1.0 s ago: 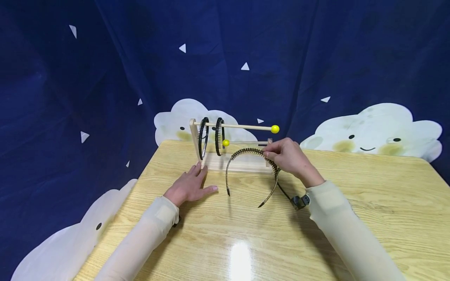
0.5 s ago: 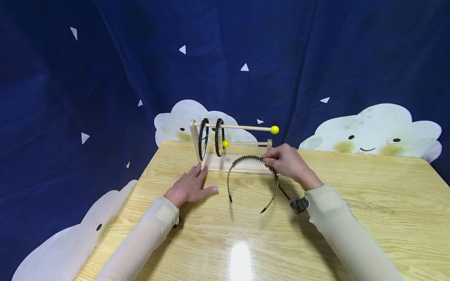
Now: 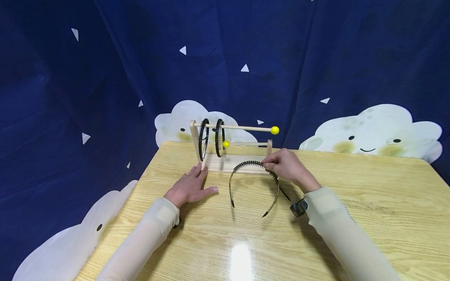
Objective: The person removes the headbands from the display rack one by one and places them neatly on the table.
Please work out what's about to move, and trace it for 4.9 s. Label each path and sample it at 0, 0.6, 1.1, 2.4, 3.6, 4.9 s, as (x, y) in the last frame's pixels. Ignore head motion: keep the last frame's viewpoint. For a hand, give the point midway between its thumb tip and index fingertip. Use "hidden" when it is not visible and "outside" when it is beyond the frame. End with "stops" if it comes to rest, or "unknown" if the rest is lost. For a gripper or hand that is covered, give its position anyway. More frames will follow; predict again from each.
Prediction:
dark bronze toothed headband: (252, 163) (253, 167) (253, 169) (254, 174) stops
right hand: (265, 165) (264, 168) (264, 170) (265, 174) (262, 175) (261, 177)

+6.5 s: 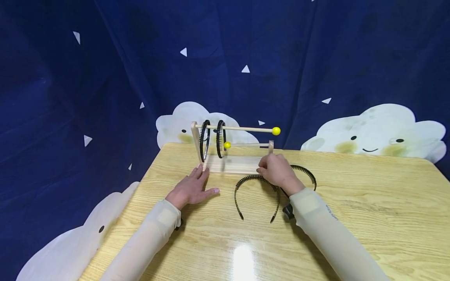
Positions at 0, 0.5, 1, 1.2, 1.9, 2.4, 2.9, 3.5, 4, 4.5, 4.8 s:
right hand: (260, 169) (256, 162) (248, 153) (245, 149) (236, 139) (229, 133) (223, 130) (218, 129) stops

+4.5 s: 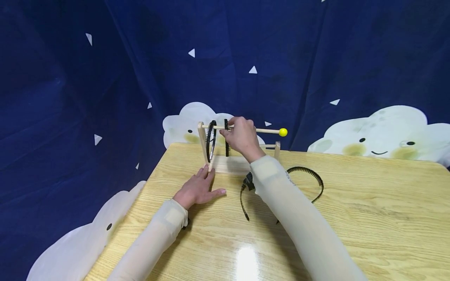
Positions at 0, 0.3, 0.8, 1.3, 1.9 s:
black toothed headband: (226, 131) (226, 131) (226, 127) (228, 122) (231, 118)
right hand: (226, 127) (226, 126) (226, 123) (229, 119) (232, 116)

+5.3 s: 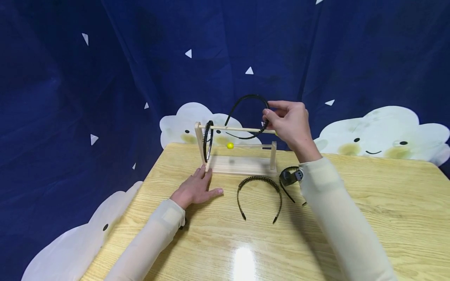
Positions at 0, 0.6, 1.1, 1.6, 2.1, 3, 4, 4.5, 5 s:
black toothed headband: (262, 99) (273, 104) (281, 111) (285, 116) (289, 118) (296, 124) (307, 135) (313, 144) (318, 151)
right hand: (267, 107) (277, 111) (284, 115) (289, 123) (294, 126) (303, 130) (315, 139) (321, 147) (327, 153)

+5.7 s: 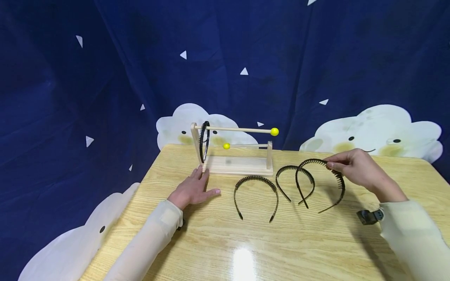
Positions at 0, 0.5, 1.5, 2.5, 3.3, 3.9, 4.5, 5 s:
black toothed headband: (321, 162) (325, 170) (331, 184) (331, 189) stops
right hand: (327, 163) (331, 170) (335, 185) (336, 190) (336, 189) (336, 189) (336, 184) (326, 177)

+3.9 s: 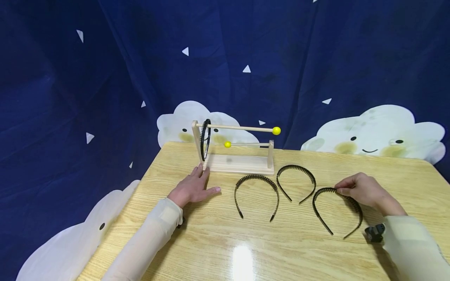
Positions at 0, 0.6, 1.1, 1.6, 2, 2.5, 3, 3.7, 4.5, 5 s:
right hand: (337, 190) (337, 184) (328, 177) (312, 168) (297, 162) (284, 155) (269, 147) (253, 140) (236, 135) (225, 131)

